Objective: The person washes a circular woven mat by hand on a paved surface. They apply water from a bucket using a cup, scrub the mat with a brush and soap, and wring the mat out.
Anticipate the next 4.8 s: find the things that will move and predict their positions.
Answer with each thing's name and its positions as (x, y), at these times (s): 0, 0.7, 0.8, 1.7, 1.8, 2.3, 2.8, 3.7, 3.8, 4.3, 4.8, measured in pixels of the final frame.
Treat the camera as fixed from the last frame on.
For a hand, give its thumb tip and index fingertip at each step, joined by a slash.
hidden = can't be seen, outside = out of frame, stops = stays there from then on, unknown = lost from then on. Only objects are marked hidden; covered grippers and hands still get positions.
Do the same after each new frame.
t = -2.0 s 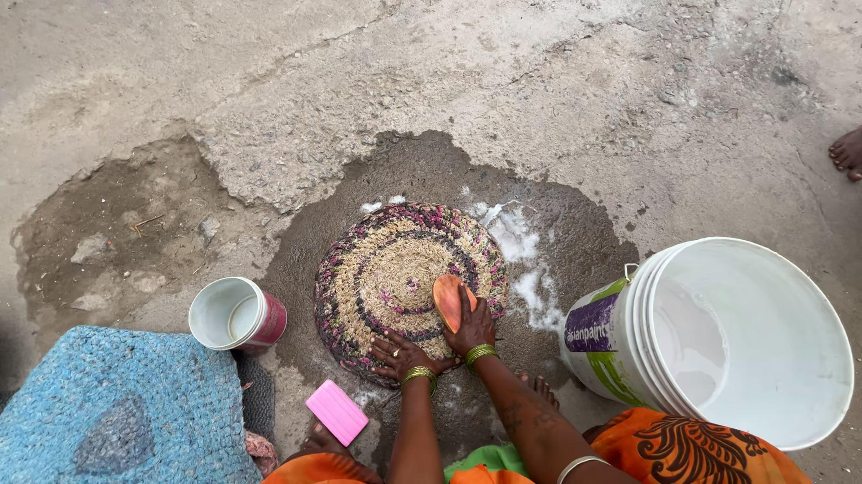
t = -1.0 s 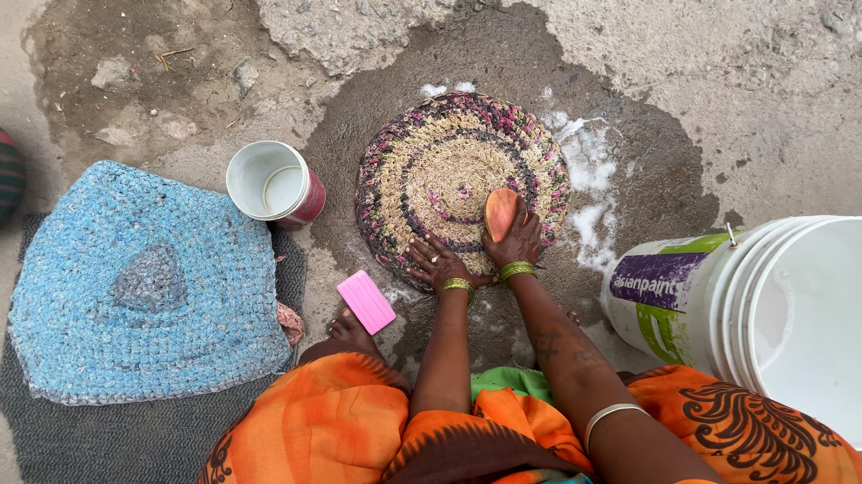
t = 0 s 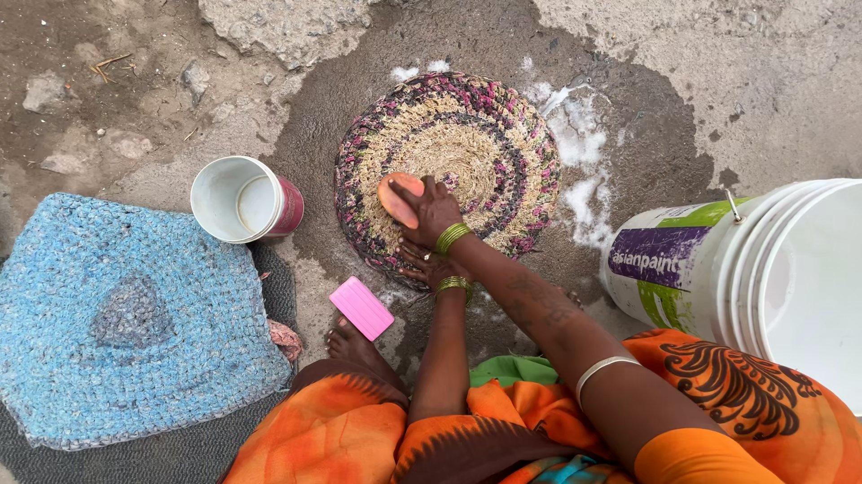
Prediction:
orange oval scrub brush: (405, 200) (380, 235) (378, 230) (511, 142) (510, 142) (509, 140) (513, 143) (422, 148) (486, 126) (389, 208) (534, 163)
right hand: (403, 229)/(391, 183) (394, 261)/(369, 220) (387, 264)/(355, 225) (487, 170)/(515, 123) (486, 170)/(515, 123) (484, 166)/(514, 120) (489, 175)/(514, 117) (423, 185)/(411, 140) (468, 160)/(478, 111) (388, 238)/(374, 199) (502, 191)/(523, 142)

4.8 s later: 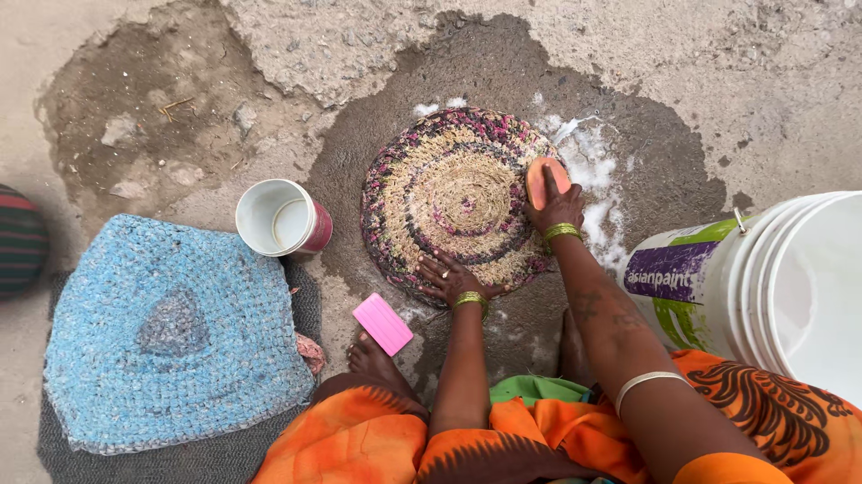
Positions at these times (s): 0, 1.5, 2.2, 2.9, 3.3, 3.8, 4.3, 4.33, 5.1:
round multicolored woven mat: (463, 204) (466, 195) (473, 174) (469, 178) (472, 175) (471, 175) (470, 189) (472, 192) (506, 197)
orange oval scrub brush: (547, 184) (505, 254) (506, 234) (495, 238) (501, 239) (502, 241) (494, 254) (496, 255) (550, 234)
left hand: (506, 286)/(429, 250) (443, 245)/(433, 249) (427, 239)/(387, 257) (420, 231)/(407, 244) (418, 238)/(408, 248) (421, 228)/(422, 227) (390, 240)/(401, 254) (392, 239)/(402, 253) (498, 271)/(499, 255)
right hand: (515, 209)/(537, 164) (497, 289)/(506, 234) (493, 261)/(514, 201) (485, 264)/(503, 204) (492, 268)/(506, 209) (488, 271)/(505, 207) (486, 286)/(503, 223) (487, 286)/(504, 224) (540, 216)/(568, 219)

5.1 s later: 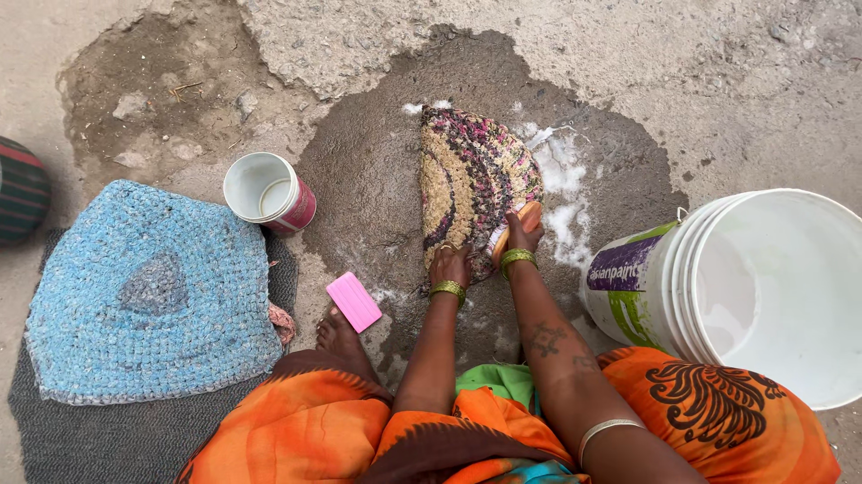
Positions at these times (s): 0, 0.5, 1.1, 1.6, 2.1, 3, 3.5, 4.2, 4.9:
round multicolored woven mat: (474, 192) (483, 171) (483, 171) (483, 171) (483, 171) (483, 171) (483, 171) (483, 171) (475, 159)
orange oval scrub brush: (519, 230) (462, 209) (462, 172) (467, 125) (455, 210) (470, 171) (461, 130) (467, 200) (457, 216)
left hand: (468, 262)/(470, 247) (466, 235)/(420, 219) (466, 246)/(436, 223) (470, 248)/(441, 226) (473, 241)/(422, 224) (456, 237)/(427, 216) (462, 239)/(429, 218) (439, 228)/(428, 211) (416, 181)/(415, 198)
right hand: (507, 212)/(537, 218) (447, 234)/(446, 191) (450, 195)/(443, 157) (458, 144)/(452, 105) (453, 238)/(427, 206) (466, 199)/(448, 162) (461, 159)/(441, 120) (463, 225)/(439, 192) (454, 239)/(430, 218)

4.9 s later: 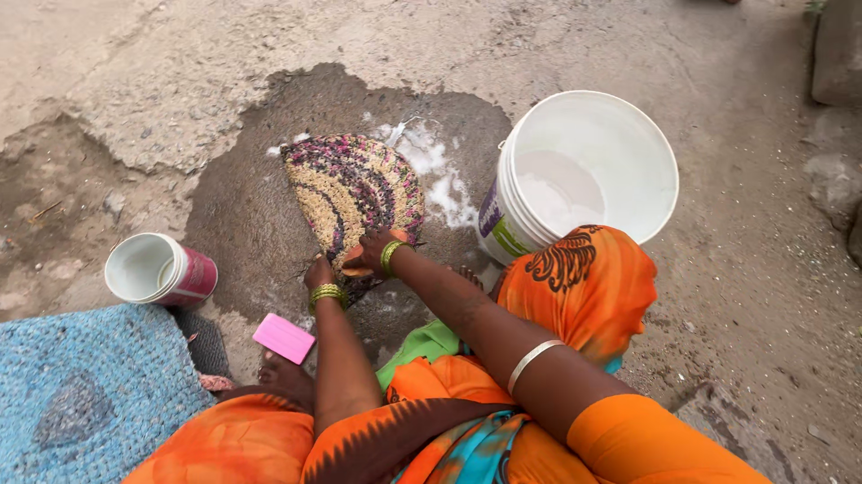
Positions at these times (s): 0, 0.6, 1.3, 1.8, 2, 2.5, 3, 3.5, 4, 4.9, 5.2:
orange oval scrub brush: (366, 255) (374, 255) (372, 259) (377, 259) (389, 261) (382, 266) (396, 224) (342, 256) stops
left hand: (317, 240)/(325, 257) (334, 247)/(330, 260) (339, 245)/(336, 257) (342, 250)/(341, 253) (358, 258)/(363, 267) (367, 253)/(367, 256) (368, 286)/(345, 295) stops
right hand: (373, 276)/(344, 267) (378, 275)/(348, 261) (379, 282)/(349, 268) (388, 285)/(355, 258) (396, 285)/(364, 264) (393, 296)/(365, 248) (381, 247)/(397, 201) (346, 285)/(314, 258) (349, 279)/(315, 254) (333, 284)/(316, 255) (332, 285)/(316, 256)

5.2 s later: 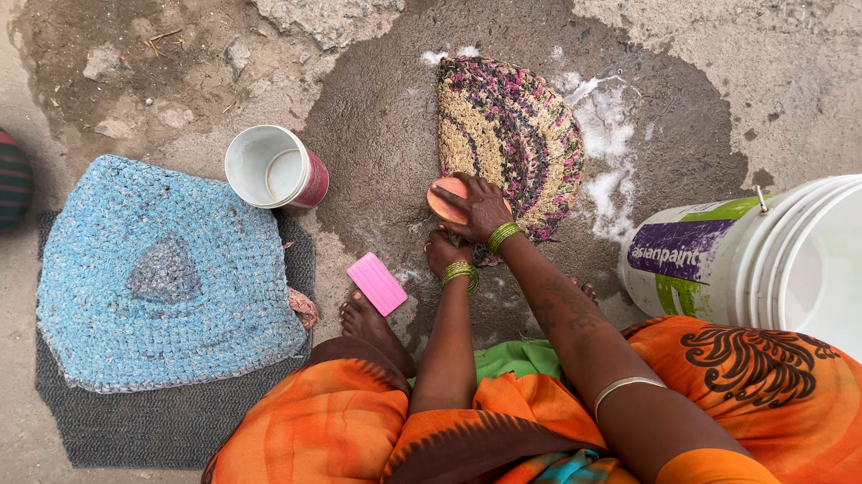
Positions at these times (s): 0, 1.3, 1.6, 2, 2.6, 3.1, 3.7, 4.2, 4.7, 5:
round multicolored woven mat: (506, 151) (503, 150) (502, 155) (498, 134) (499, 147) (507, 150) stops
orange oval scrub brush: (458, 200) (477, 196) (470, 99) (449, 161) (443, 176) (475, 198) (518, 168) (526, 189) (545, 180) (545, 180)
left hand: (465, 239)/(443, 233) (467, 241)/(446, 236) (462, 243)/(442, 235) (464, 235)/(444, 229) (464, 236)/(440, 231) (435, 171)/(429, 169) (466, 182)/(457, 166) (475, 204)/(454, 189) (502, 231)/(454, 183) (501, 233)/(454, 186)
right hand: (439, 228)/(432, 189) (475, 221)/(446, 194) (449, 130)/(437, 96) (451, 194)/(420, 173) (440, 210)/(414, 181) (462, 221)/(453, 189) (494, 185)/(503, 145) (503, 209)/(509, 168) (518, 185)/(543, 147) (518, 185)/(543, 147)

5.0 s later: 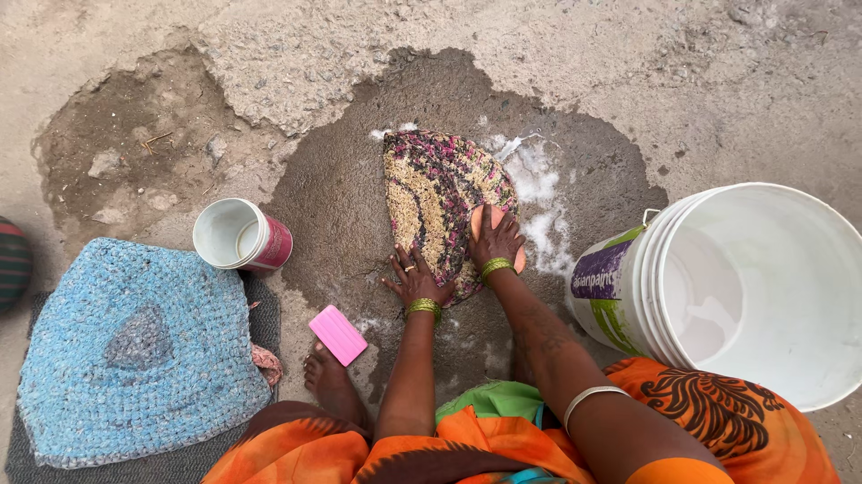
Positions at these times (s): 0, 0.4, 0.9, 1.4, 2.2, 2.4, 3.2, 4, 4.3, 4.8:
round multicolored woven mat: (447, 210) (447, 210) (447, 210) (439, 214) (421, 217) (426, 217) (410, 214) stops
orange oval scrub brush: (494, 234) (491, 225) (488, 222) (487, 237) (494, 236) (495, 239) (445, 242) (435, 234) (437, 212) (362, 245)
left hand: (456, 286)/(408, 245) (453, 276)/(409, 233) (446, 273)/(419, 236) (393, 262)/(388, 251) (346, 278)/(346, 275) (382, 259)/(383, 260) (386, 261)/(357, 260) (430, 287)/(362, 259) stops
right hand: (469, 240)/(488, 204) (466, 232)/(488, 195) (470, 231)/(484, 189) (465, 249)/(482, 206) (472, 246)/(489, 203) (474, 247)/(490, 204) (425, 258)/(429, 213) (423, 247)/(408, 210) (429, 234)/(408, 196) (358, 263)/(338, 226)

